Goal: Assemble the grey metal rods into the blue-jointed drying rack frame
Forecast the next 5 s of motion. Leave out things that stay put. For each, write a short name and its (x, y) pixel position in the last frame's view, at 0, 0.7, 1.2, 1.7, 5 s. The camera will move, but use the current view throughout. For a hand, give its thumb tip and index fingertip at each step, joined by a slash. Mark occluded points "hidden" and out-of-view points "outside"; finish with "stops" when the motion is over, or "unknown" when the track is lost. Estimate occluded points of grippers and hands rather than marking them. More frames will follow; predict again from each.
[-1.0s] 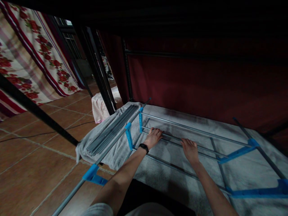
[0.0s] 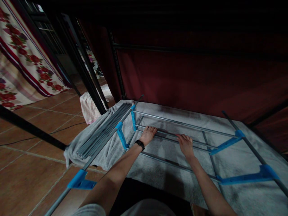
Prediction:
left hand: (155, 132)/(156, 132) (155, 132)/(156, 132) (153, 132)/(155, 132) (153, 132)/(155, 132) (116, 117)/(111, 121)

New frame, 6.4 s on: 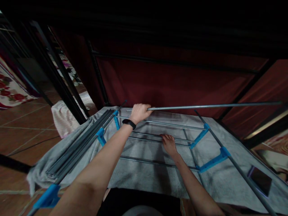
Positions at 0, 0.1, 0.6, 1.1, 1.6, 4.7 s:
grey metal rod: (194, 107) (197, 120) (176, 153) (174, 159) (169, 160) (160, 160)
left hand: (153, 110)/(149, 113) (151, 121)/(149, 123) (136, 151)/(135, 155) (135, 155)/(133, 159) (135, 155)/(134, 159) unknown
right hand: (164, 140)/(160, 136) (164, 140)/(160, 136) (165, 141)/(161, 136) (170, 145)/(169, 137) (173, 159)/(172, 153) (179, 160)/(178, 159)

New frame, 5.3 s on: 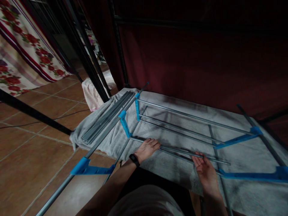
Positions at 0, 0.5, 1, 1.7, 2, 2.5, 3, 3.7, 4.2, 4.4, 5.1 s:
grey metal rod: (177, 149) (178, 147) (178, 145) (177, 145) (177, 144) (179, 146) (177, 146) (175, 145) (175, 143) stops
left hand: (158, 148)/(159, 147) (157, 145)/(162, 144) (160, 143)/(160, 143) (159, 142)/(160, 142) (159, 141)/(160, 142) (159, 142)/(159, 143) (159, 142)/(160, 143) (161, 143)/(161, 142) (161, 141)/(161, 140) stops
right hand: (203, 156)/(202, 155) (204, 155)/(205, 154) (202, 153)/(203, 153) (201, 153)/(204, 153) (202, 153)/(204, 152) (203, 154)/(204, 153) (202, 154)/(204, 152) (202, 153)/(205, 151) (205, 152)/(207, 151) stops

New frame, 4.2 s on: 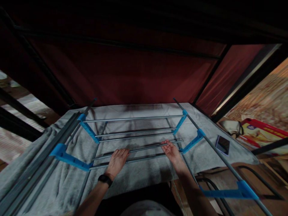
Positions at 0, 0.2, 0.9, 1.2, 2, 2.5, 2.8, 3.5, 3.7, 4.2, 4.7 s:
grey metal rod: (143, 149) (142, 148) (142, 148) (142, 148) (141, 146) (140, 143) (140, 144) (140, 143) stops
left hand: (129, 154)/(130, 153) (129, 154)/(130, 151) (128, 153)/(130, 151) (128, 153)/(130, 151) (127, 152)/(128, 149) (127, 151)/(128, 147) (128, 151)/(128, 147) (128, 150)/(128, 148) stops
right hand: (167, 143)/(168, 141) (167, 143)/(168, 141) (167, 145)/(169, 142) (167, 144)/(169, 142) (167, 138)/(168, 136) (165, 134)/(166, 132) (165, 136)/(167, 133) (165, 134)/(166, 132) (165, 132)/(166, 131) (167, 129)/(168, 130) (167, 128)/(169, 129)

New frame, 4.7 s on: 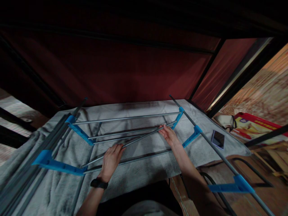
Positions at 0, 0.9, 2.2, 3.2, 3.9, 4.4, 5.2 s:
grey metal rod: (136, 140) (135, 140) (143, 147) (142, 146) (141, 143) (128, 137) (130, 134)
left hand: (124, 149)/(124, 146) (124, 148)/(125, 144) (126, 155)/(126, 152) (124, 153)/(121, 154) (121, 147)/(119, 147) (114, 144)/(112, 143) (118, 141)/(116, 139)
right hand: (164, 126)/(166, 128) (165, 127)/(166, 127) (170, 139)/(170, 138) (171, 139)/(171, 139) (170, 139)/(170, 138) (165, 127)/(166, 128) (170, 122)/(167, 121)

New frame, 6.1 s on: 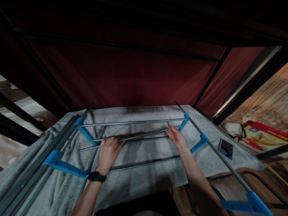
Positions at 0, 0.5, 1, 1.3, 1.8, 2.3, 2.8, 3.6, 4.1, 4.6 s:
grey metal rod: (136, 137) (135, 135) (137, 134) (139, 132) (138, 135) (138, 135) (135, 135) (145, 134) (146, 133) (147, 133)
left hand: (124, 142)/(121, 141) (124, 140)/(121, 139) (124, 138)/(121, 138) (124, 136)/(121, 137) (124, 137)/(122, 137) (118, 137)/(121, 135) (117, 140)/(120, 139) (122, 137)/(124, 136) (121, 136)/(123, 136) (120, 136)/(122, 135)

